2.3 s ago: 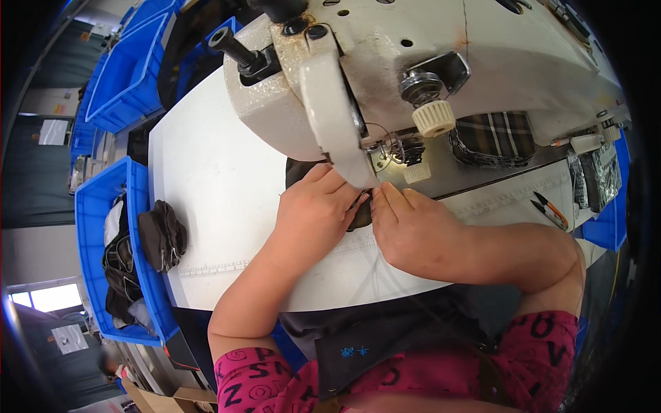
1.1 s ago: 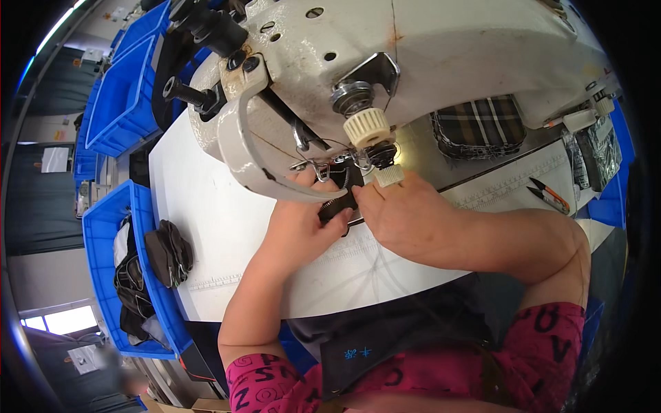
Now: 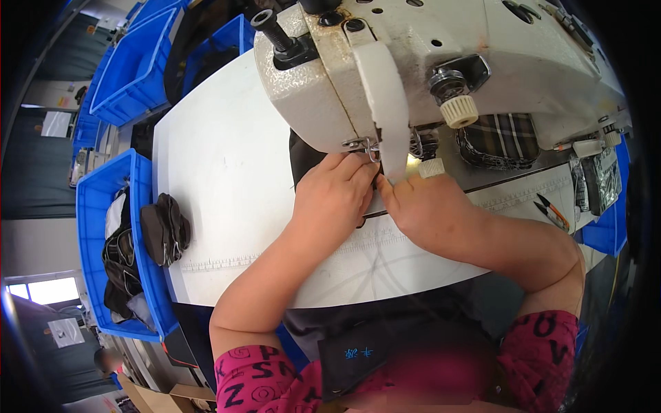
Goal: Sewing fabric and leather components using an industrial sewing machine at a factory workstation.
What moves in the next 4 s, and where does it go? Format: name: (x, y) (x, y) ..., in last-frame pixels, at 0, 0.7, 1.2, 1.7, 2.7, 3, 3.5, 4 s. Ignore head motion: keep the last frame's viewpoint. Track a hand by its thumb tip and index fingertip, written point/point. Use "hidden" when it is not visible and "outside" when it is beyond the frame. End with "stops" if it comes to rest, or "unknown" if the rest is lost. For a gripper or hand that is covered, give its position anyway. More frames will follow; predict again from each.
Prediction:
left hand: (366, 185)/(376, 165) (361, 186)/(372, 172) (366, 180)/(377, 163) (362, 182)/(374, 160) (354, 185)/(372, 163) (365, 183)/(376, 158) (349, 175)/(357, 164) (332, 183)/(354, 169)
right hand: (399, 203)/(386, 182) (399, 209)/(391, 195) (397, 203)/(383, 181) (398, 200)/(381, 178) (396, 199)/(381, 179) (400, 196)/(386, 177) (396, 199)/(376, 175) (386, 217)/(367, 191)

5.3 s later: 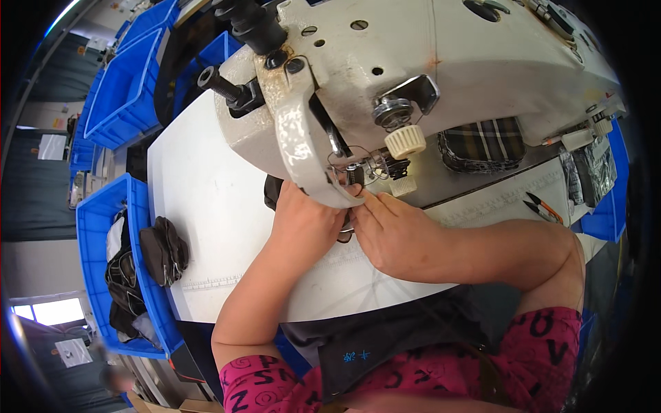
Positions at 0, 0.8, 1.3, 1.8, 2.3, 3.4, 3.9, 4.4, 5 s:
left hand: (342, 200)/(353, 186) (352, 194)/(358, 179) (341, 208)/(349, 196) (347, 210)/(356, 200) (352, 213)/(364, 201) (352, 204)/(359, 192) (355, 194)/(355, 187) (335, 199)/(339, 181) (343, 202)/(347, 183)
right hand: (375, 239)/(366, 215) (383, 234)/(371, 211) (376, 242)/(369, 220) (378, 245)/(367, 218) (387, 246)/(379, 224) (385, 236)/(373, 216) (388, 225)/(378, 207) (386, 224)/(376, 207) (368, 230)/(356, 210)

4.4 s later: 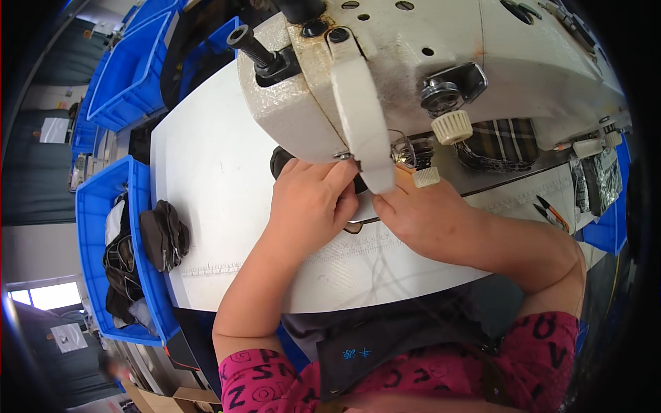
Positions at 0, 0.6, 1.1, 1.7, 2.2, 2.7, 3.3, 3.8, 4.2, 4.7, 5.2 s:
dark zippered pouch with plaid panel: (310, 172) (310, 181) (310, 176) (307, 182) (305, 179) (303, 178) (309, 185) (307, 181) (307, 183) (313, 186) (314, 192)
left hand: (346, 189)/(351, 170) (354, 192)/(359, 173) (350, 181)/(356, 168) (360, 189)/(364, 176) (358, 200)/(372, 179) (362, 185)/(363, 171) (360, 178)/(360, 165) (353, 198)/(362, 175) (363, 187)/(367, 164) (361, 186)/(363, 166) (363, 188)/(362, 165)
right hand: (396, 218)/(387, 200) (379, 223)/(368, 202) (380, 223)/(367, 198) (383, 227)/(378, 207) (391, 227)/(377, 207) (389, 216)/(385, 205) (383, 218)/(385, 211) (387, 219)/(387, 208) (390, 213)/(390, 206) stops

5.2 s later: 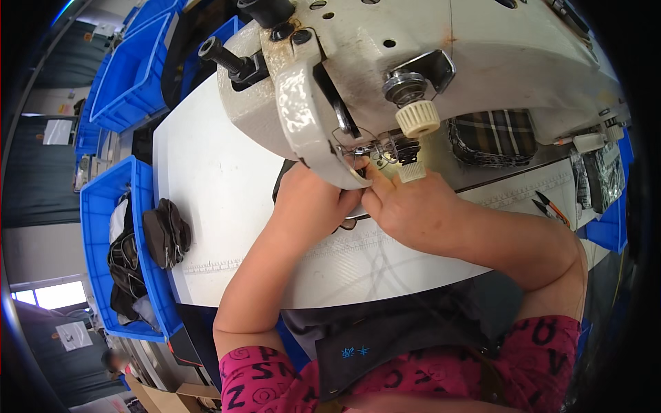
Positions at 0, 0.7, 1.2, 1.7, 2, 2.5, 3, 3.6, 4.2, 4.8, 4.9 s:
dark zippered pouch with plaid panel: (310, 188) (328, 204) (331, 210) (328, 205) (332, 200) (338, 200) (340, 202) (333, 191) (329, 178) (324, 154) (323, 151)
left hand: (358, 183)/(357, 161) (354, 178)/(353, 164) (350, 172)/(347, 164) (340, 158)/(344, 138) (347, 167)/(357, 146) (341, 182)/(360, 163) (347, 194)/(362, 169) (356, 204)/(370, 180) (353, 190)/(358, 162) (356, 182)/(359, 155) (360, 176)/(361, 150)
right hand: (384, 208)/(381, 199) (388, 210)/(386, 201) (378, 220)/(375, 212) (379, 197)/(369, 190) (384, 212)/(380, 207) (379, 221)/(383, 217) (387, 222)/(384, 206) (390, 217)/(384, 197) (384, 203)/(376, 170) (389, 188)/(380, 166) (389, 184)/(383, 168)

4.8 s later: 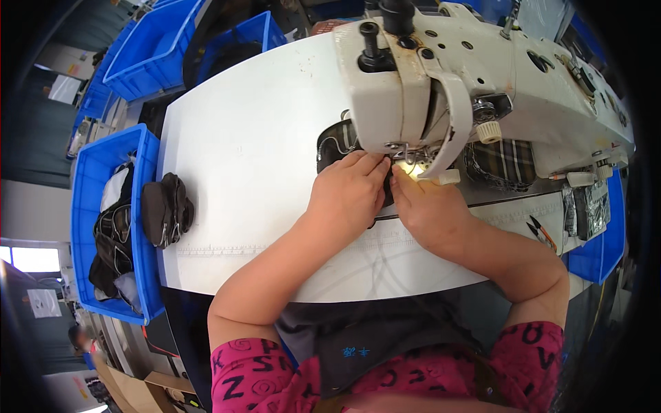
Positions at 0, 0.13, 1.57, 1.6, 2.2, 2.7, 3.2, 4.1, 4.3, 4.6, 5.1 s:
dark zippered pouch piece: (165, 211) (165, 211) (179, 189) (180, 187) (168, 184) (349, 278) (361, 310) (355, 312) (346, 307) (348, 298) (336, 285)
plaid fabric panel: (501, 162) (501, 162) (497, 133) (499, 134) (365, 221) (367, 230) (367, 230) (367, 230) (367, 230) (367, 230) (360, 217)
left hand: (375, 187)/(382, 163) (380, 183)/(385, 159) (162, 218)/(166, 232) (163, 217)/(166, 231) (135, 220)/(138, 212) (292, 276)/(312, 264) (359, 307)/(370, 291) (350, 297)/(354, 288) (344, 283)/(346, 278) (346, 283)/(340, 281) (340, 239)/(341, 239)
right hand: (403, 198)/(397, 177) (403, 194)/(399, 179) (505, 126)/(505, 122) (508, 126)/(507, 123) (373, 245)/(361, 212) (351, 305)/(355, 283) (359, 321)/(365, 316) (353, 326)/(371, 314) (358, 325)/(371, 318) (372, 290)/(384, 276) (380, 247)/(374, 204)

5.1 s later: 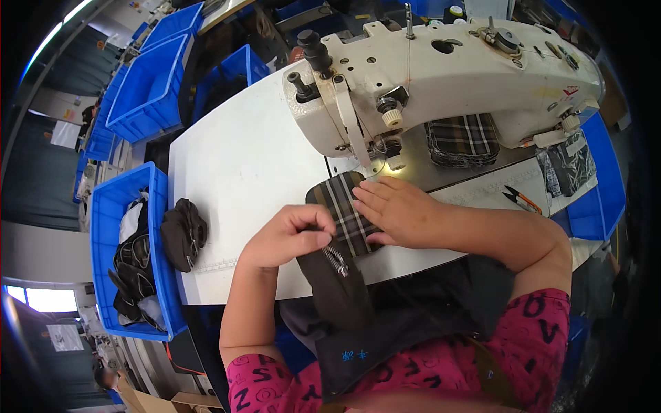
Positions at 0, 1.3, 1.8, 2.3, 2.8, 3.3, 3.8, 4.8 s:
dark zippered pouch piece: (335, 277) (338, 228) (339, 228) (338, 227) (338, 201) (342, 193) (329, 182) (326, 183)
left hand: (327, 232)/(329, 232) (347, 183)/(341, 176) (347, 183)/(341, 172) (349, 177)/(341, 169) (352, 145)/(352, 132) (339, 164)/(339, 149) (354, 201)/(360, 176) (358, 195)/(362, 175)
right hand: (370, 239)/(359, 202) (379, 232)/(366, 214) (381, 231)/(369, 213) (383, 229)/(378, 216) (380, 211)/(375, 190) (380, 202)/(371, 175) (374, 208)/(382, 193) (379, 218)/(380, 199)

